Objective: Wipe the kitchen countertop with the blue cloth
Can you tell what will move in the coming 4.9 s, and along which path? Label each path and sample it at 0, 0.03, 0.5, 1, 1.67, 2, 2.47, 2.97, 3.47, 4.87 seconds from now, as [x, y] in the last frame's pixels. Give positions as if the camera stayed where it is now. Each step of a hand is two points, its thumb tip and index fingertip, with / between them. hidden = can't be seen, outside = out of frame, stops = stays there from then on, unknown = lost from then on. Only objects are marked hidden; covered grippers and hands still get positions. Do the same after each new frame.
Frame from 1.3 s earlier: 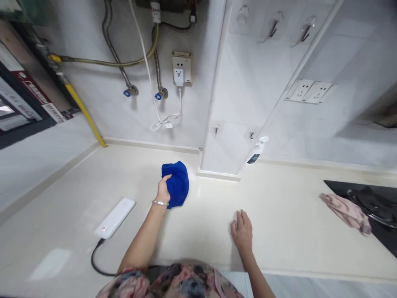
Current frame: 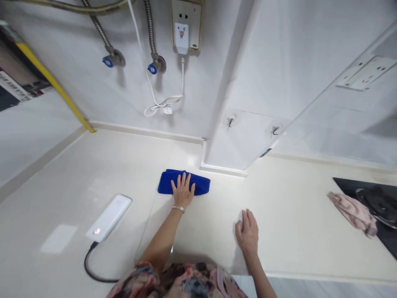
blue cloth: [184, 183] [183, 182] [167, 161] [186, 149] [190, 165] [188, 173] [189, 173] [188, 172] [186, 178] [189, 162]
left hand: [193, 184]/[189, 175] [192, 183]/[188, 173] [172, 159]/[162, 153] [191, 149]/[187, 143] [191, 167]/[198, 162] [186, 156]/[190, 158] [183, 178]/[178, 178] [182, 166]/[180, 166] [190, 185]/[188, 174] [196, 159]/[198, 153]

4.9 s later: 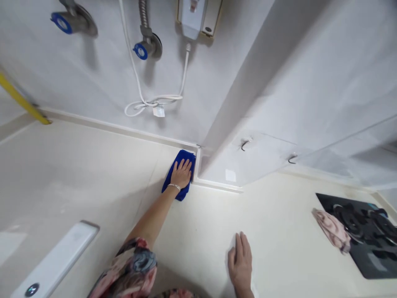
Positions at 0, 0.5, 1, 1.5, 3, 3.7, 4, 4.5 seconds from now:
blue cloth: [180, 174] [184, 166] [179, 181] [173, 193] [182, 237] [180, 175] [183, 166] [178, 179]
left hand: [190, 171]/[192, 163] [193, 160]/[194, 155] [187, 179]/[191, 171] [185, 189]/[187, 179] [194, 234]/[202, 222] [190, 172]/[192, 165] [192, 160]/[193, 155] [190, 179]/[191, 170]

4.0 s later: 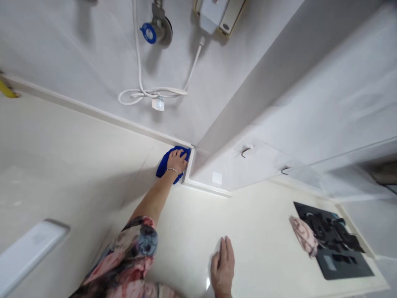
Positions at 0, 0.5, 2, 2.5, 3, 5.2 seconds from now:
blue cloth: [174, 164] [168, 177] hidden [240, 204] [219, 224] [143, 204]
left hand: [185, 159]/[187, 154] [181, 179]/[182, 169] unknown
right hand: [218, 252]/[224, 238] [219, 252]/[224, 238] outside unknown

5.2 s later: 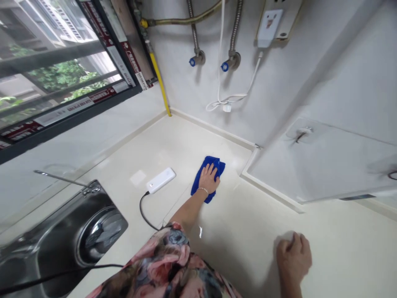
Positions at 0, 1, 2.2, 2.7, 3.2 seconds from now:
blue cloth: [208, 178] [185, 137] [190, 133] [218, 151] [217, 178]
left hand: [217, 178]/[216, 169] [191, 133]/[186, 130] [198, 129]/[192, 126] [228, 151]/[228, 145] [229, 180]/[229, 171]

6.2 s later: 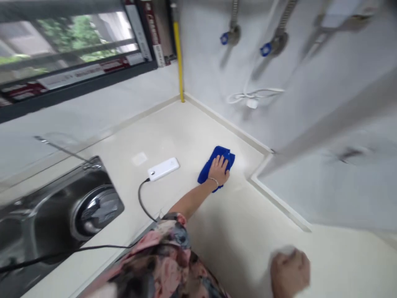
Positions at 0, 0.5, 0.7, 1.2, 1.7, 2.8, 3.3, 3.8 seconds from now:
blue cloth: [216, 168] [244, 243] [243, 240] [200, 183] [231, 245] [235, 275] [242, 274] outside
left hand: [227, 171]/[225, 160] [260, 269]/[268, 250] [255, 260]/[265, 249] [211, 185]/[210, 173] [243, 265]/[249, 246] outside outside outside
right hand: [276, 252]/[289, 243] [285, 252]/[295, 244] [284, 251]/[293, 243] outside/[304, 290] outside/[307, 292] outside outside outside

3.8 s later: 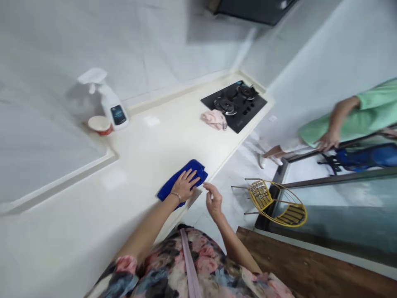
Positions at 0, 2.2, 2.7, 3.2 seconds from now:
blue cloth: [182, 183] [173, 189] [185, 171] [174, 194]
right hand: [210, 192]/[203, 186] [155, 198]/[163, 179] [182, 163]/[186, 152] [165, 195]/[168, 179]

